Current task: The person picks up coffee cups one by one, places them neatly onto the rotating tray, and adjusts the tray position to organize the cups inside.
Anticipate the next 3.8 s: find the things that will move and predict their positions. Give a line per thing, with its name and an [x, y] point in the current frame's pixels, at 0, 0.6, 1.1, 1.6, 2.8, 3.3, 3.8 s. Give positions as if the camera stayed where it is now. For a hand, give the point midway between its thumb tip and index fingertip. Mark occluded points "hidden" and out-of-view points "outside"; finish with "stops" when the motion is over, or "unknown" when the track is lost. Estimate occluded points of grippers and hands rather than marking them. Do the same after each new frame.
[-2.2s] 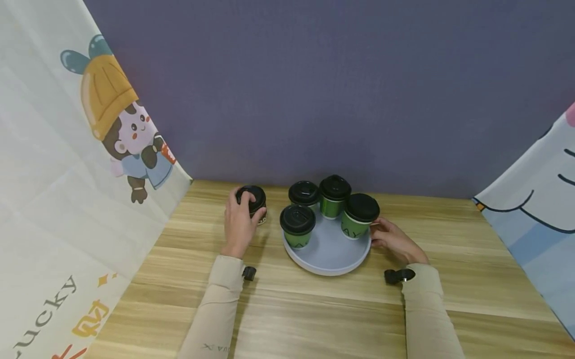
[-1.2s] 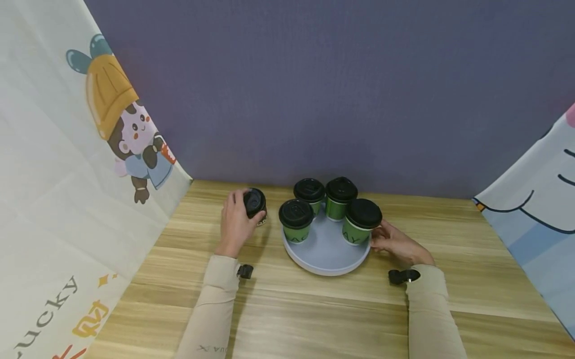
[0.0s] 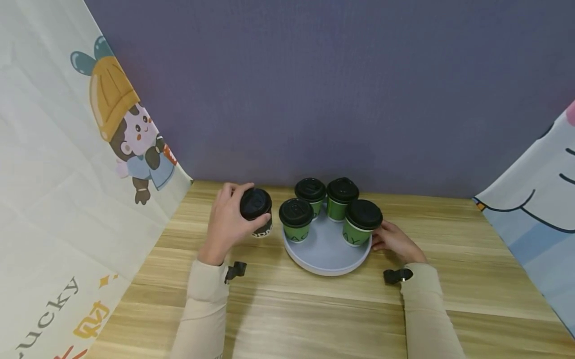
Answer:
round light blue rotating tray: [328, 244] [328, 245] [330, 245] [334, 250] [339, 255] stops
black coffee cup with black lid: [258, 212] [272, 224] [300, 232] [320, 235] [336, 242] stops
left hand: [262, 200] [280, 213] [307, 223] [331, 230] [347, 241] stops

